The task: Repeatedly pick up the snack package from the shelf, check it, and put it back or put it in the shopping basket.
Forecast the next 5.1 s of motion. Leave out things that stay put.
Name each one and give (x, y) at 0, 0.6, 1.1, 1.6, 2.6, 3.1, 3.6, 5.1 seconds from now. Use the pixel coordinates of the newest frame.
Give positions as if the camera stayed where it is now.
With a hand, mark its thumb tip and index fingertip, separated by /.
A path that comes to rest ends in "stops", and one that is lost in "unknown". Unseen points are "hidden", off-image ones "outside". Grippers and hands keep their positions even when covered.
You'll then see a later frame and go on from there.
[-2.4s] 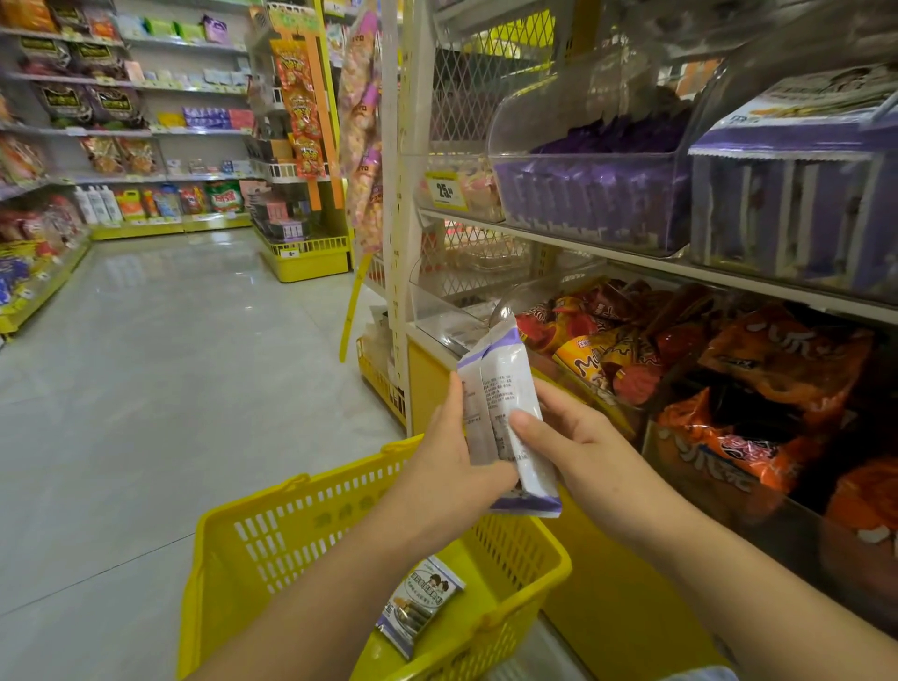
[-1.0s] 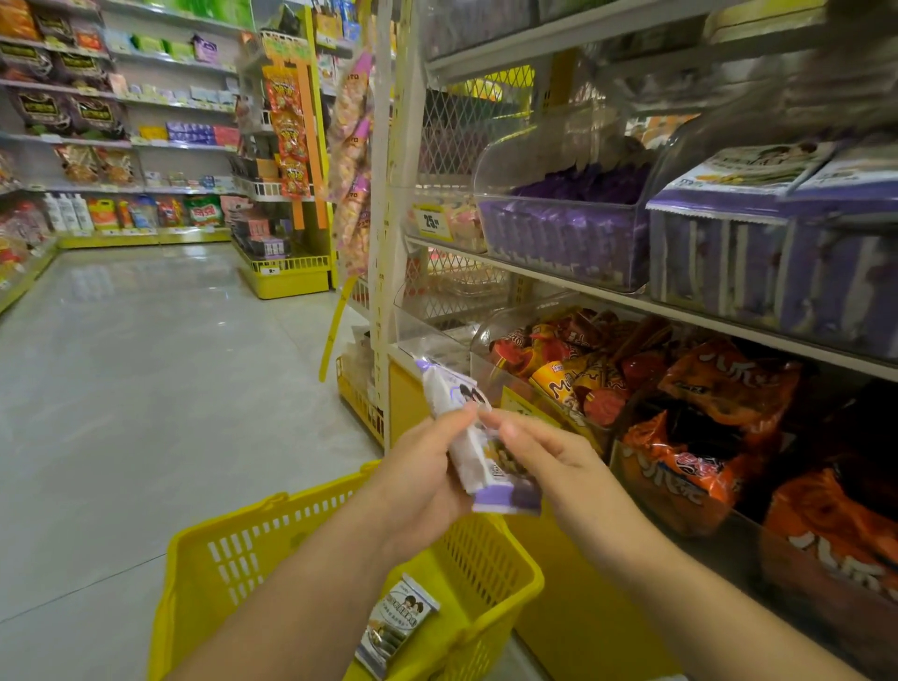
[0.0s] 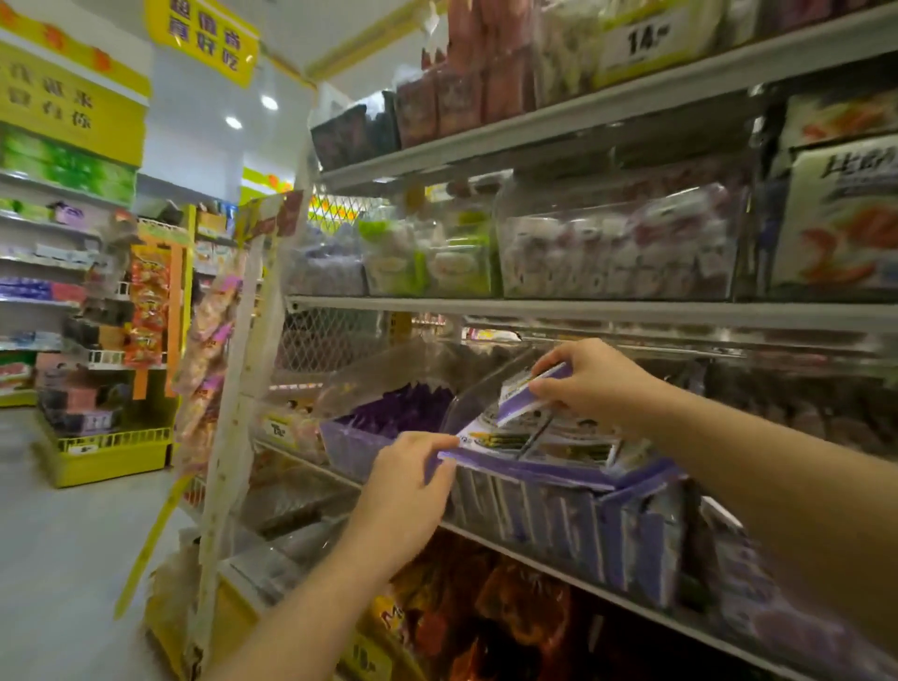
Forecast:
white and purple seaweed roll packet: (530, 393) (521, 372) (529, 386) (529, 386) (529, 386) hidden hidden hidden
white and purple seaweed roll packet: hidden hidden hidden hidden (556, 374) (491, 349) (285, 671) outside
left hand: (449, 454)/(462, 433) (465, 412)/(481, 416) (457, 417)/(476, 419) (454, 419)/(478, 418) (467, 424)/(478, 417) (399, 408)/(409, 389) (251, 564)/(290, 584) outside
right hand: (527, 385)/(530, 381) (505, 383)/(509, 370) (529, 372)/(528, 383) (547, 375)/(558, 376) (568, 346)/(568, 352) (543, 334)/(536, 332) (357, 576)/(360, 579) (285, 673)/outside

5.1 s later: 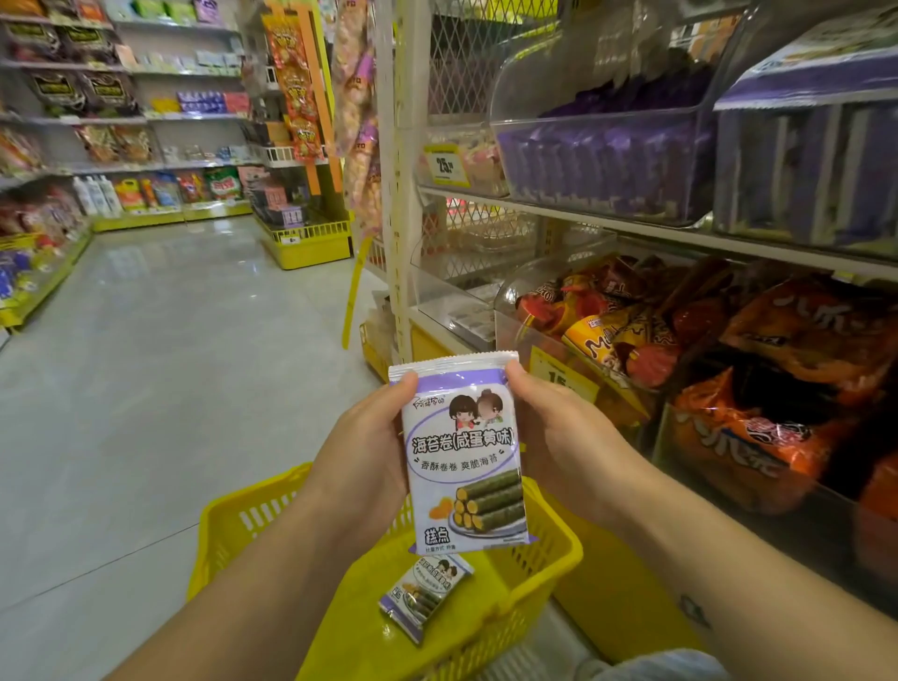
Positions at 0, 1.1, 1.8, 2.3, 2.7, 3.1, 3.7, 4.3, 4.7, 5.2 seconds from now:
white and purple seaweed roll packet: (464, 452) (480, 394) (475, 416) (447, 409) (435, 392) (451, 392) (477, 392) (464, 406) (466, 408) (465, 421)
left hand: (417, 376)/(461, 380) (470, 401)/(470, 356) (471, 421)/(471, 354) (421, 390)/(426, 342) (405, 384)/(397, 338) (422, 398)/(406, 339) (484, 417)/(453, 316) (487, 449)/(462, 348) (478, 445)/(426, 338) (427, 397)/(459, 387)
right hand: (498, 367)/(452, 385) (494, 398)/(471, 396) (501, 399)/(493, 355) (469, 446)/(464, 332) (476, 480)/(456, 351) (485, 472)/(467, 353) (468, 484)/(470, 366) (473, 441)/(463, 386) (470, 448)/(454, 380) (465, 457)/(437, 401)

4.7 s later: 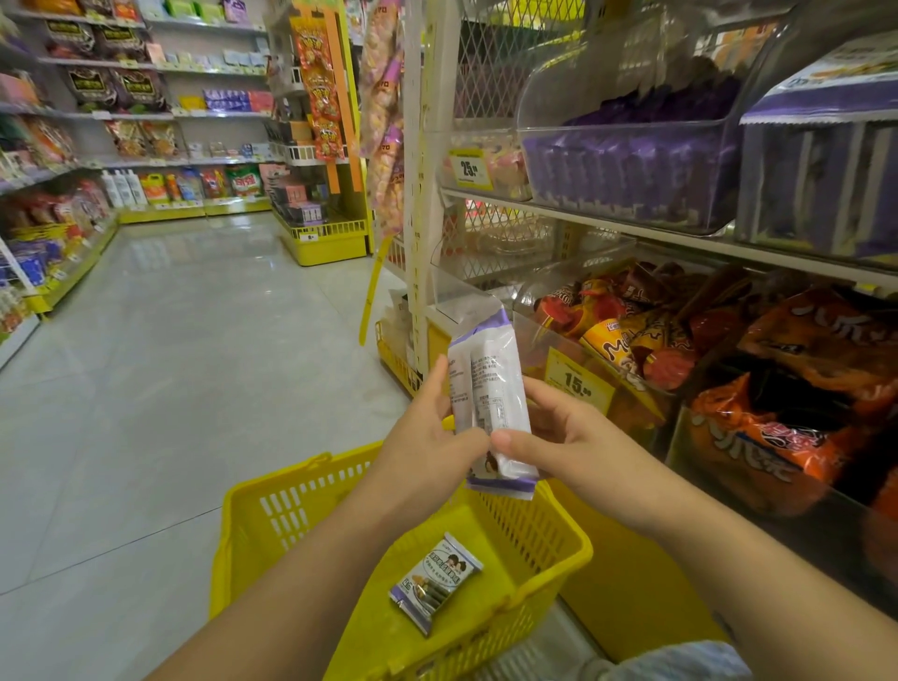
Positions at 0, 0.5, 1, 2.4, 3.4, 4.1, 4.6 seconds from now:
white and purple seaweed roll packet: (490, 402) (488, 414) (492, 416) outside outside outside outside
left hand: (500, 437)/(452, 334) (451, 390)/(482, 381) (470, 367)/(498, 381) (889, 5)/outside outside/(874, 65) (859, 58)/(857, 73) outside
right hand: (494, 439)/(478, 374) (488, 447)/(462, 393) (487, 447)/(466, 397) outside outside outside outside

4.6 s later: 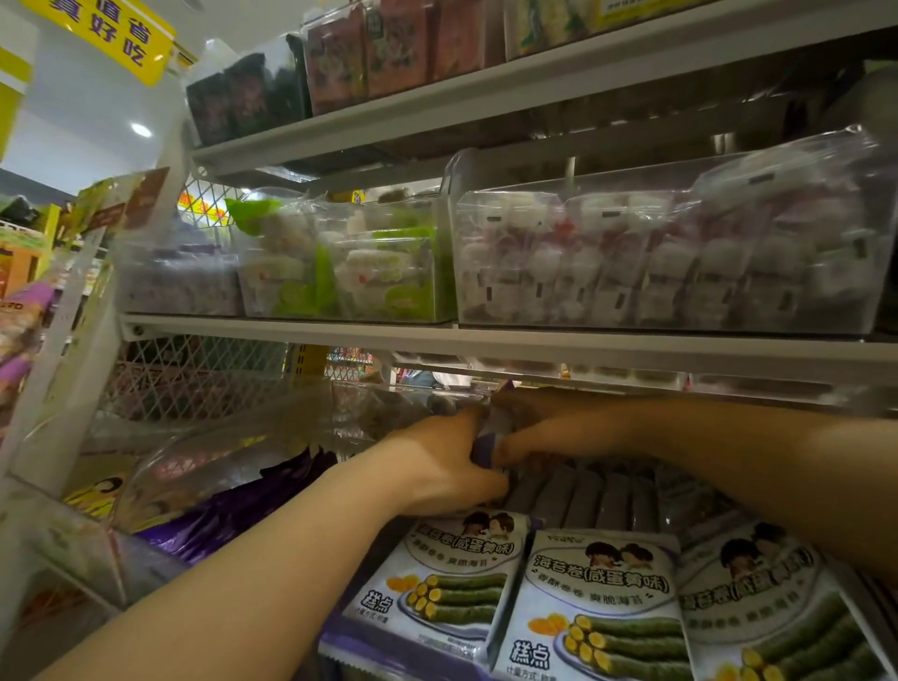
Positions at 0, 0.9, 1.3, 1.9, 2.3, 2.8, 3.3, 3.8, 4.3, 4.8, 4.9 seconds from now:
white and purple seaweed roll packet: hidden (530, 468) (535, 449) (529, 433) (443, 499) outside hidden hidden hidden outside outside
left hand: (508, 483)/(503, 430) (497, 471)/(517, 409) (485, 493)/(490, 485) (477, 424)/(485, 416) (437, 472)/(447, 497) unknown
right hand: (487, 446)/(477, 439) (540, 433)/(543, 442) (554, 395)/(549, 399) (601, 406)/(574, 405) (537, 425)/(477, 438) outside outside outside unknown

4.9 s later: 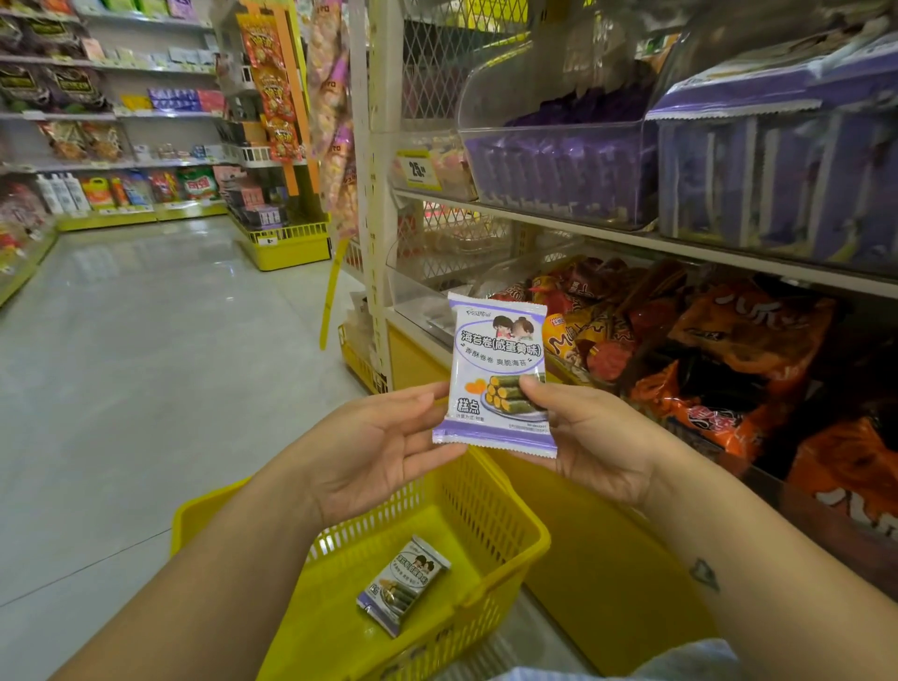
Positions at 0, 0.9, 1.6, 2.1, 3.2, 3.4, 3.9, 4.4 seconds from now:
white and purple seaweed roll packet: (497, 375) (472, 411) (466, 395) (443, 379) (432, 395) (451, 400) (483, 400) (473, 402)
left hand: (436, 397)/(463, 390) (476, 406)/(487, 369) (443, 383)/(440, 329) (413, 367)/(409, 332) (413, 366)/(428, 345) (418, 376)/(436, 358) (498, 447)/(448, 348) (445, 392)/(473, 376)
right hand: (514, 383)/(482, 392) (509, 371)/(508, 333) (497, 405)/(485, 321) (493, 447)/(468, 361) (451, 496)/(450, 373) (477, 411)/(466, 367) (485, 419)/(473, 368) (471, 426)/(456, 362)

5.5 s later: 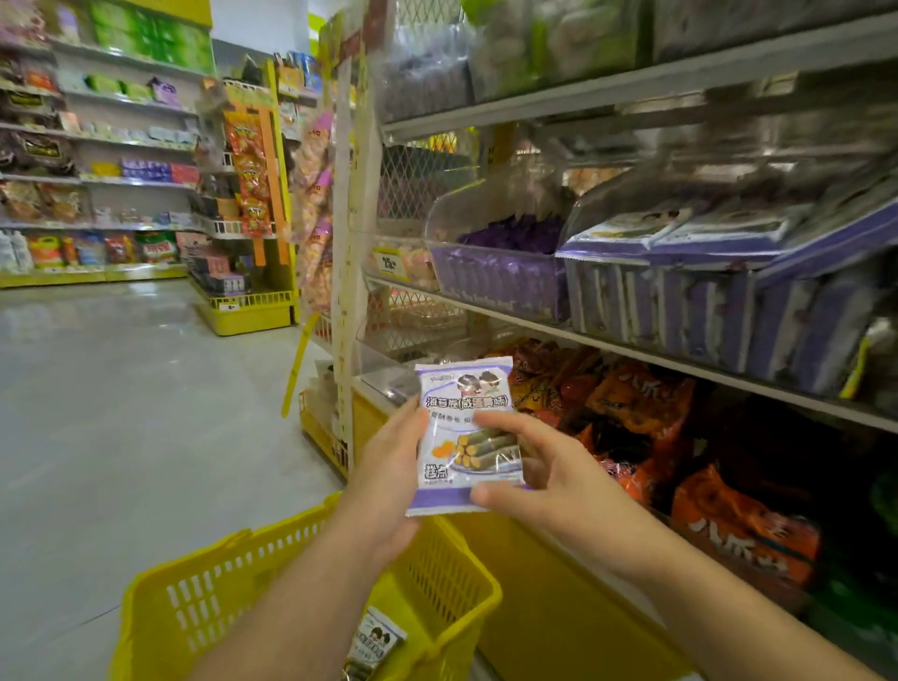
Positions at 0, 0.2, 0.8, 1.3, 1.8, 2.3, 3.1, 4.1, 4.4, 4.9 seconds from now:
white and purple seaweed roll packet: (467, 435) (516, 362) (700, 159) (690, 152) (687, 190) hidden hidden hidden hidden hidden
white and purple seaweed roll packet: hidden hidden hidden hidden hidden (718, 215) (708, 146) (432, 389) (434, 471) (446, 474)
left hand: (431, 409)/(457, 393) (468, 338)/(499, 327) (625, 174)/(645, 159) (689, 181)/(701, 168) (692, 201)/(703, 180) (689, 210)/(665, 239) (668, 134)/(693, 119) (433, 350)/(436, 334) (438, 438)/(436, 420) (425, 425)/(436, 424)
right hand: (472, 499)/(471, 420) (526, 426)/(518, 354) (694, 130)/(707, 126) (665, 167)/(649, 171) (713, 177)/(711, 190) (736, 195)/(744, 196) (766, 145)/(751, 162) (471, 304)/(450, 313) (453, 410)/(433, 420) (476, 420)/(448, 429)

